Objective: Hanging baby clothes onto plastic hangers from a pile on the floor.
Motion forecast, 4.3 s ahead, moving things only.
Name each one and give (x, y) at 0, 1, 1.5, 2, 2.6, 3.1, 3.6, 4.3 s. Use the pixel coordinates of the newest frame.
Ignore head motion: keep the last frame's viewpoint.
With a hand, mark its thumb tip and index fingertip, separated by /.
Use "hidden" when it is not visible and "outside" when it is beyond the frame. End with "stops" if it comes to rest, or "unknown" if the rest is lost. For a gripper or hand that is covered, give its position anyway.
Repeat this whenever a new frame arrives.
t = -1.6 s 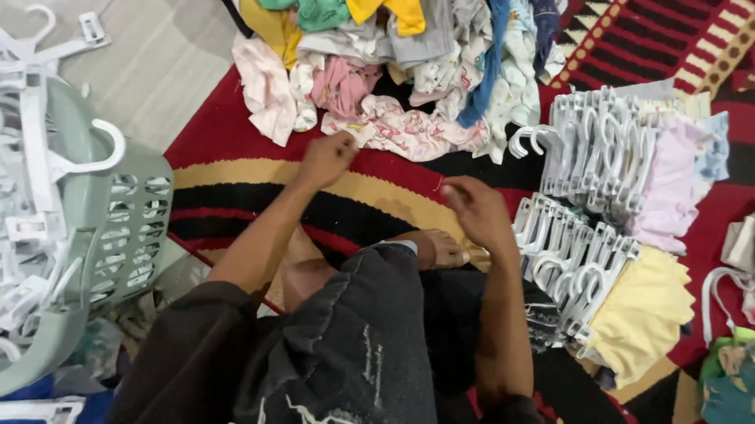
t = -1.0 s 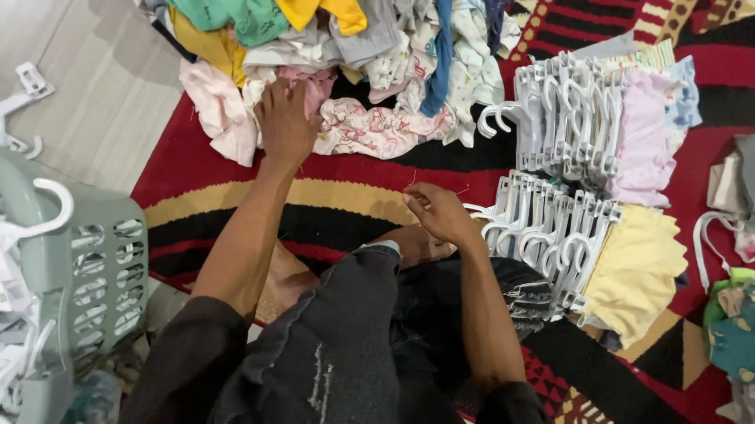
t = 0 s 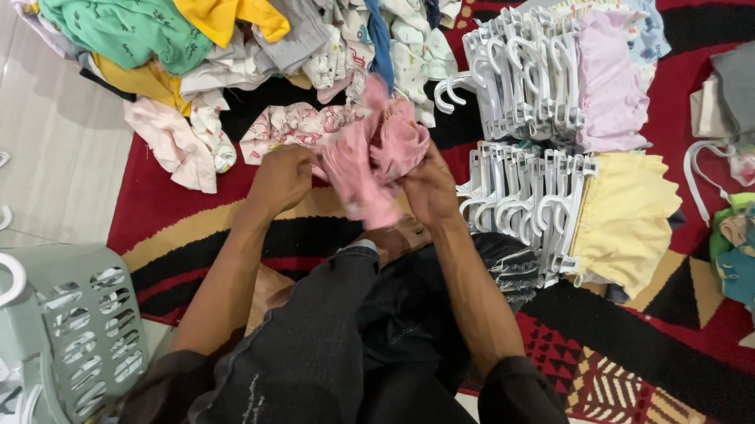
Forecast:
pink printed baby shorts: (373, 155) (358, 162) (325, 138) (336, 147) (330, 149) (338, 149) (344, 99) (365, 126)
left hand: (306, 169)/(321, 165) (335, 190)/(355, 200) (285, 123)/(297, 112) (300, 155)/(322, 130) (252, 119)/(260, 101) (249, 118)/(264, 105) (194, 51)/(187, 15) (268, 106)/(285, 104)
right hand: (407, 167)/(408, 130) (382, 154)/(388, 150) (410, 149)/(428, 130) (377, 158)/(381, 142) (417, 165)/(419, 136) (438, 166)/(419, 155) (506, 178)/(500, 167) (375, 223)/(364, 203)

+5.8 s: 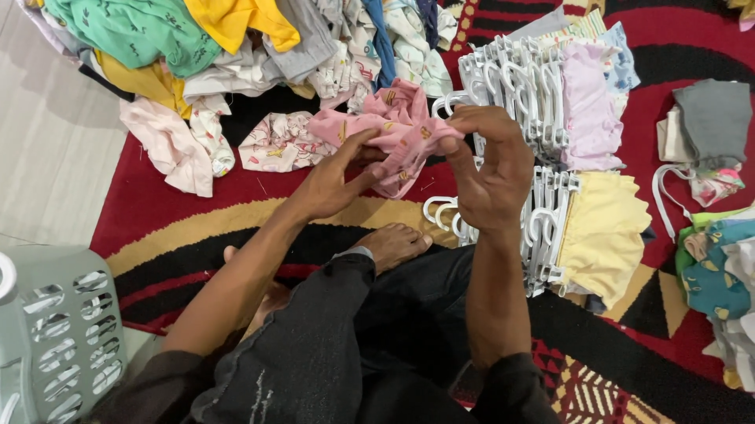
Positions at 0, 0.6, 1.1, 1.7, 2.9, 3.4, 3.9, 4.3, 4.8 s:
pink printed baby shorts: (389, 135) (396, 148) (359, 170) (361, 152) (359, 166) (375, 187) (386, 157) (395, 168) (379, 185)
white plastic clip hanger: (7, 280) (7, 280) (7, 280) (7, 280) outside (377, 95) (407, 191) (393, 184) (358, 180)
left hand: (382, 174)/(379, 129) (330, 144)/(330, 148) (305, 179)/(305, 176) outside outside (369, 132)/(372, 131) (414, 214)/(412, 212) (414, 160)/(410, 134) (376, 142)/(379, 130)
right hand: (445, 134)/(452, 122) (487, 113)/(489, 111) (413, 147)/(415, 146) (411, 137)/(420, 133) (416, 165)/(417, 155) (432, 171)/(423, 165) (443, 155)/(430, 160) (426, 156)/(421, 170) (403, 176)/(407, 163)

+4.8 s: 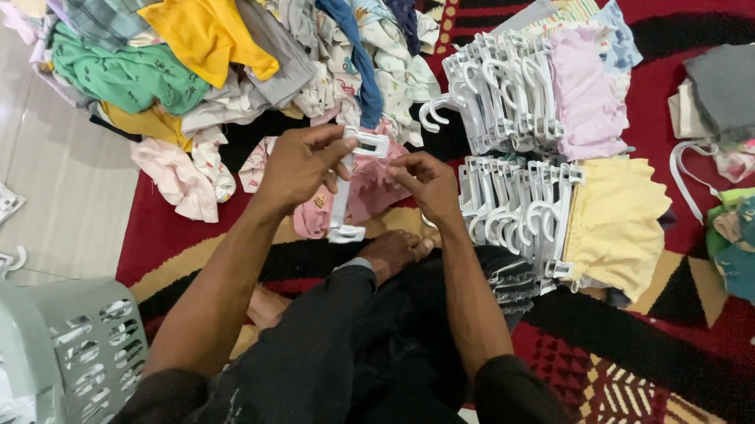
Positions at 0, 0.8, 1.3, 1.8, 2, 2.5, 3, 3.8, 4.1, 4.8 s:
pink printed baby shorts: (363, 188) (357, 192) (355, 194) (353, 196) (352, 197) (360, 192) (364, 192) (357, 121) (341, 110) (347, 109)
white plastic clip hanger: (344, 186) (353, 178) (357, 180) (356, 180) (355, 179) (352, 170) (347, 170) (292, 75) (278, 82) (290, 83)
left hand: (350, 147)/(354, 135) (343, 171)/(360, 160) (350, 172)/(364, 162) (352, 172)/(368, 161) (355, 173)/(368, 158) (343, 168)/(339, 171) (350, 198)/(344, 189) (327, 129)/(322, 143) (327, 110)/(324, 132) (321, 112)/(329, 119)
right hand: (387, 177)/(389, 164) (394, 185)/(393, 172) (389, 184)/(390, 175) (388, 184)/(390, 174) (386, 182)/(388, 172) (405, 158)/(410, 149) (402, 158)/(410, 148) (397, 179)/(401, 166) (337, 201)/(336, 173) (380, 164)/(374, 177)

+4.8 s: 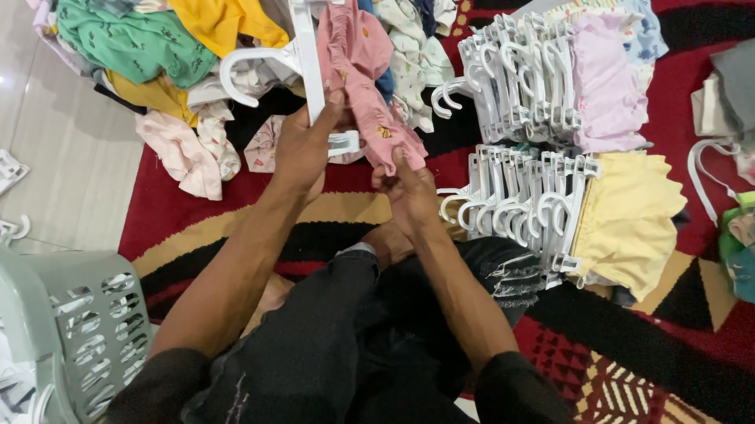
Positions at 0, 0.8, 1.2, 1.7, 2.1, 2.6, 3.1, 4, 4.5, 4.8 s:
pink printed baby shorts: (366, 88) (365, 87) (364, 92) (364, 94) (370, 91) (369, 91) (369, 94) (375, 97) stops
white plastic clip hanger: (307, 59) (293, 53) (291, 51) (294, 54) (311, 75) (312, 78) (312, 81) (329, 77) (339, 79) (344, 82)
left hand: (339, 90)/(346, 98) (359, 102)/(345, 122) (370, 116)/(328, 135) (368, 118)/(329, 134) (349, 98)/(363, 132) (329, 94)/(347, 160) (333, 97)/(350, 160) (376, 143)/(339, 195) (371, 157)/(349, 195) (375, 142)/(347, 199)
right hand: (396, 148)/(388, 162) (383, 166)/(376, 163) (376, 173)/(368, 175) (379, 169)/(374, 167) (393, 158)/(391, 155) (390, 163)/(391, 157) (387, 170)/(396, 153) (408, 158)/(416, 147) (402, 172)/(413, 154) (407, 178)/(406, 152)

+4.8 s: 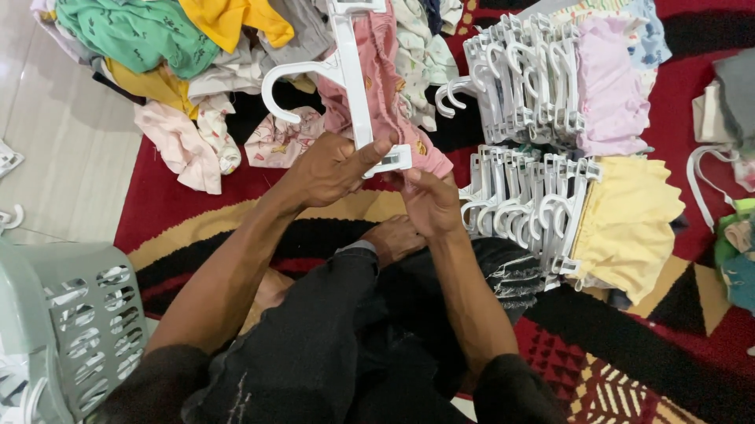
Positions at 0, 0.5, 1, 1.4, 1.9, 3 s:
pink printed baby shorts: (382, 97) (380, 101) (380, 101) (377, 101) (385, 114) (381, 127)
white plastic clip hanger: (349, 75) (351, 79) (348, 80) (341, 79) (380, 129) (358, 162)
left hand: (379, 138)/(350, 195) (384, 145)/(347, 199) (386, 145)/(350, 196) (387, 148)/(357, 196) (349, 195)/(303, 197) (381, 138)/(391, 125)
right hand: (410, 175)/(410, 149) (397, 186)/(405, 122) (390, 182)/(401, 141) (384, 173)/(399, 152) (458, 140)/(459, 123) (413, 151)/(415, 145)

